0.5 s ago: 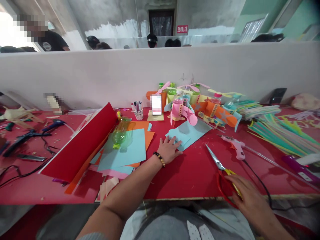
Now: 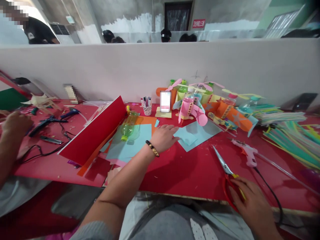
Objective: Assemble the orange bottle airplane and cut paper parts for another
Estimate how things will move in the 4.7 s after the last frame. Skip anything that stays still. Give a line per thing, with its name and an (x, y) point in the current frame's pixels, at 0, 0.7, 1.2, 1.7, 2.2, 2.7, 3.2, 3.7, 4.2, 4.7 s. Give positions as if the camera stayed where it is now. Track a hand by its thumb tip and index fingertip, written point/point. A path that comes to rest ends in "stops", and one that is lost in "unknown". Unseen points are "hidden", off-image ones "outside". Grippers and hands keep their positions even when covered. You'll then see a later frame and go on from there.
stack of colored paper: (131, 141) (131, 141) (133, 141) (133, 141) (136, 140) (134, 139) (132, 138) (134, 137) (131, 135) (128, 135)
orange paper sheet: (148, 122) (148, 122) (148, 122) (148, 122) (146, 124) (145, 123) (142, 123) (145, 121) (139, 121) hidden
left hand: (178, 138)/(178, 129) (128, 172)/(128, 168) (129, 160)/(129, 161) (142, 158)/(149, 151) (133, 145)/(141, 141) (145, 152)/(142, 145) (135, 146)/(140, 142) (145, 148)/(142, 144) (138, 145)/(138, 140) (130, 138)/(126, 143)

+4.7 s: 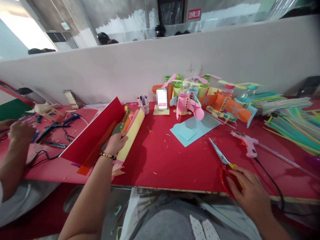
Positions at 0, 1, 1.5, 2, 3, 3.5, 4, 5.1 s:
stack of colored paper: (126, 134) (130, 135) (130, 135) (130, 134) (132, 135) stops
left hand: (128, 137)/(126, 142) (135, 137)/(127, 143) (133, 136)/(128, 144) (133, 136)/(128, 144) (134, 137)/(133, 143) stops

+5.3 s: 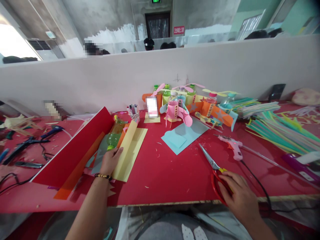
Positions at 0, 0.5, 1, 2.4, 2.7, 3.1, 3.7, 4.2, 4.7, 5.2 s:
left hand: (123, 149)/(121, 156) (123, 148)/(121, 156) (123, 149)/(122, 156) (123, 149)/(123, 153) (123, 148)/(123, 154) (120, 147)/(119, 155) (122, 150)/(121, 149) (121, 149)/(122, 151) (122, 150)/(119, 145) (121, 149)/(118, 155)

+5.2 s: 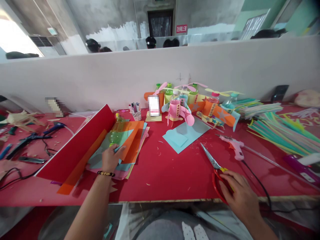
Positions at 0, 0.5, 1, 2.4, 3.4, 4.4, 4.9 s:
stack of colored paper: (123, 147) (122, 147) (121, 148) (122, 149) (118, 151) stops
orange paper sheet: (131, 136) (133, 134) (134, 128) (115, 129) (171, 171) (170, 173) (173, 182)
left hand: (123, 147)/(120, 152) (127, 149)/(126, 150) (129, 151)/(133, 151) (107, 131)/(106, 132) (165, 204)/(167, 206) (147, 192)/(149, 184) (126, 163)/(134, 150)

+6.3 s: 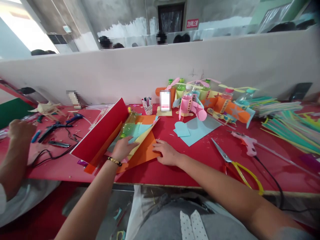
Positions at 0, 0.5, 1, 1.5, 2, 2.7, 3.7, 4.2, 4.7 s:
orange paper sheet: (143, 151) (154, 154) (154, 152) (155, 151) (155, 151) (159, 151) (172, 152) (172, 153) (173, 158)
small pink paper scrap: (159, 125) (159, 125) (159, 125) (161, 123) (141, 200) hidden hidden hidden hidden
left hand: (137, 143)/(134, 141) (143, 150)/(140, 149) (152, 142)/(157, 135) (162, 127)/(161, 130) (140, 197)/(141, 201) (149, 164)/(152, 154) stops
right hand: (159, 157)/(151, 152) (157, 160)/(150, 152) (157, 155)/(154, 148) (162, 146)/(161, 146) (163, 146)/(161, 147) (167, 174)/(163, 164) (195, 170)/(191, 162) (196, 170)/(191, 163) (197, 169)/(194, 167)

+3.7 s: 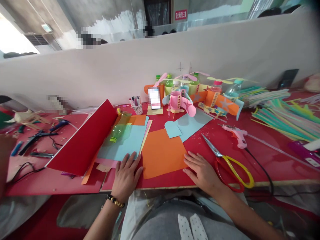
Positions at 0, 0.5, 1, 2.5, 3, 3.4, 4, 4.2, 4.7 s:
stack of colored paper: (125, 141) (125, 141) (125, 141) (121, 129) (126, 132) (128, 139) stops
orange paper sheet: (162, 153) (163, 153) (163, 158) (144, 160) (129, 153) (142, 155) hidden hidden hidden
left hand: (140, 167)/(141, 156) (140, 167)/(141, 156) (140, 167)/(140, 156) (109, 144)/(111, 137) (123, 144)/(123, 142) (131, 148)/(130, 155) (137, 156)/(138, 148) (138, 154)/(139, 144) (138, 154)/(142, 144)
right hand: (186, 169)/(182, 161) (187, 169)/(182, 162) (188, 168)/(185, 166) (166, 158)/(165, 160) (142, 156)/(139, 151) (145, 155)/(140, 142) (144, 159)/(141, 151) stops

